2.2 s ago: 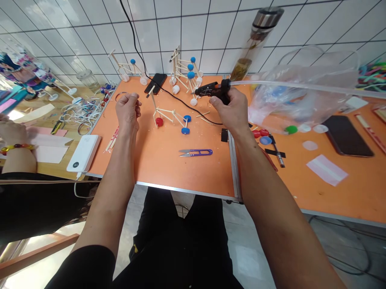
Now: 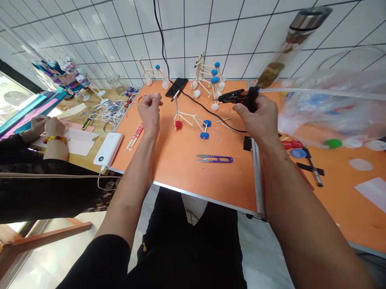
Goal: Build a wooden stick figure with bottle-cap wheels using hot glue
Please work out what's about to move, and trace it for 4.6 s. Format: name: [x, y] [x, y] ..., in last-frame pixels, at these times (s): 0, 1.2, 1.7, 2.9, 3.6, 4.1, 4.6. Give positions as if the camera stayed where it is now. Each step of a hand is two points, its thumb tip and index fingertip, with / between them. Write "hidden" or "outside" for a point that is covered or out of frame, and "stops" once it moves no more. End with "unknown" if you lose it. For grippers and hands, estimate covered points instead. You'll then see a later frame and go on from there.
black hot glue gun: [241, 97] [230, 99] [232, 110] [225, 118] [228, 101] [221, 100] [220, 101]
left hand: [163, 92]/[158, 101] [164, 84]/[160, 106] [164, 87]/[161, 107] [165, 85]/[163, 107] [167, 87]/[165, 109] stops
right hand: [231, 104]/[237, 100] [219, 106]/[223, 100] [224, 118]/[228, 115] [218, 126]/[223, 122] [221, 101]/[228, 108] [215, 98]/[223, 109] [215, 99]/[224, 110]

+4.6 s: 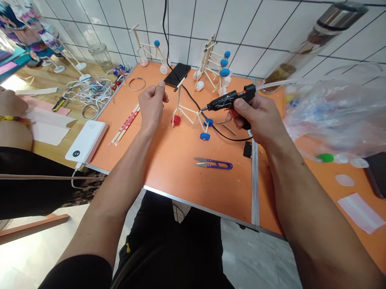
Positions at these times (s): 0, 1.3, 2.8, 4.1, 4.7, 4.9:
black hot glue gun: [233, 100] [232, 100] [232, 101] [232, 118] stops
right hand: [229, 96]/[233, 110] [230, 96]/[233, 111] [233, 101]/[234, 113] [226, 126]/[227, 126] [221, 123]/[228, 130] [222, 124]/[230, 132]

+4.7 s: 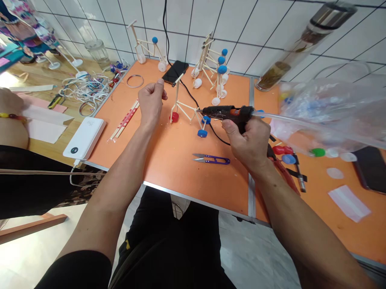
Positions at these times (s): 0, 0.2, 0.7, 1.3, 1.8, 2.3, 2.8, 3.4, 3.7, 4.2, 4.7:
black hot glue gun: [228, 113] [228, 113] [227, 114] [227, 113] [226, 114] [225, 116] [248, 104] stops
left hand: [168, 70]/[162, 96] [168, 70]/[162, 96] [167, 71]/[162, 96] [165, 71]/[164, 96] [166, 72]/[164, 96] [166, 71]/[163, 96] [168, 71]/[161, 96] [165, 67]/[160, 96] [161, 75]/[159, 97] [159, 77]/[160, 98] [159, 78]/[160, 97]
right hand: [218, 119]/[225, 125] [220, 120]/[227, 128] [219, 120]/[225, 127] [219, 120]/[229, 128] [220, 120]/[225, 126] [220, 122]/[223, 126] [243, 106]/[242, 112] [243, 104]/[241, 113] [242, 105]/[239, 114] [239, 105]/[240, 111] [243, 105]/[239, 113]

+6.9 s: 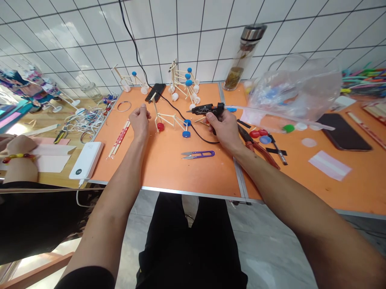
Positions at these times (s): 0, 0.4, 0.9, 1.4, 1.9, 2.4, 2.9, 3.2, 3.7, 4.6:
black hot glue gun: [209, 110] [209, 110] [209, 110] [209, 110] [208, 111] [212, 108] [222, 106] [226, 102] stops
left hand: [143, 104]/[148, 115] [143, 103]/[148, 115] [143, 100]/[148, 114] [143, 102]/[147, 114] [143, 102]/[147, 114] [142, 103]/[148, 114] [142, 104]/[148, 113] [146, 111]/[147, 112] [145, 110]/[147, 111] [141, 105]/[141, 110]
right hand: [203, 110]/[208, 117] [202, 111]/[208, 117] [203, 112]/[207, 117] [202, 113]/[207, 117] [202, 113]/[207, 118] [206, 109]/[211, 115] [215, 108]/[219, 112] [219, 104]/[224, 107] stops

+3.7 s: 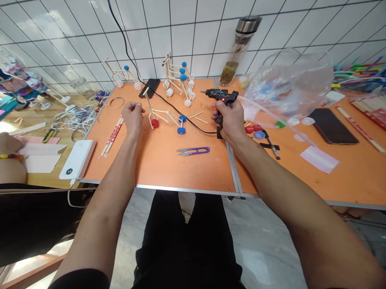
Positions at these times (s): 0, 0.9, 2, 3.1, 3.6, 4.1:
black hot glue gun: [222, 96] [220, 97] [221, 106] [210, 104] stops
short wooden stick: [201, 120] [201, 120] [201, 120] hidden [197, 120] [201, 104]
left hand: [139, 106]/[141, 107] [134, 101]/[134, 106] [134, 98]/[133, 105] unknown
right hand: [214, 99]/[220, 101] [212, 100]/[220, 103] [218, 109]/[224, 104] [208, 118]/[202, 116] [204, 119]/[200, 114] [209, 110]/[201, 110]

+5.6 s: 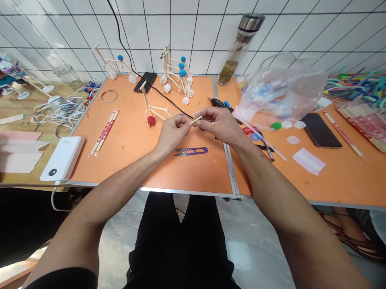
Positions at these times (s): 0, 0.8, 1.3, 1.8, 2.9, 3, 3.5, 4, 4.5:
short wooden stick: [197, 120] [201, 131] [187, 104] [201, 126] [204, 141] stops
left hand: [192, 124]/[190, 127] [192, 136]/[194, 137] [187, 108]/[180, 114] [191, 129]/[193, 132] [194, 138]/[195, 144] [194, 138]/[194, 144] [195, 139]/[195, 143] stops
right hand: [187, 126]/[195, 122] [205, 121]/[203, 114] [221, 97]/[223, 98] [257, 95]/[253, 93] [241, 126]/[237, 127] [241, 126]/[237, 127] [240, 126]/[238, 127] [241, 121]/[236, 121] [241, 125]/[234, 122]

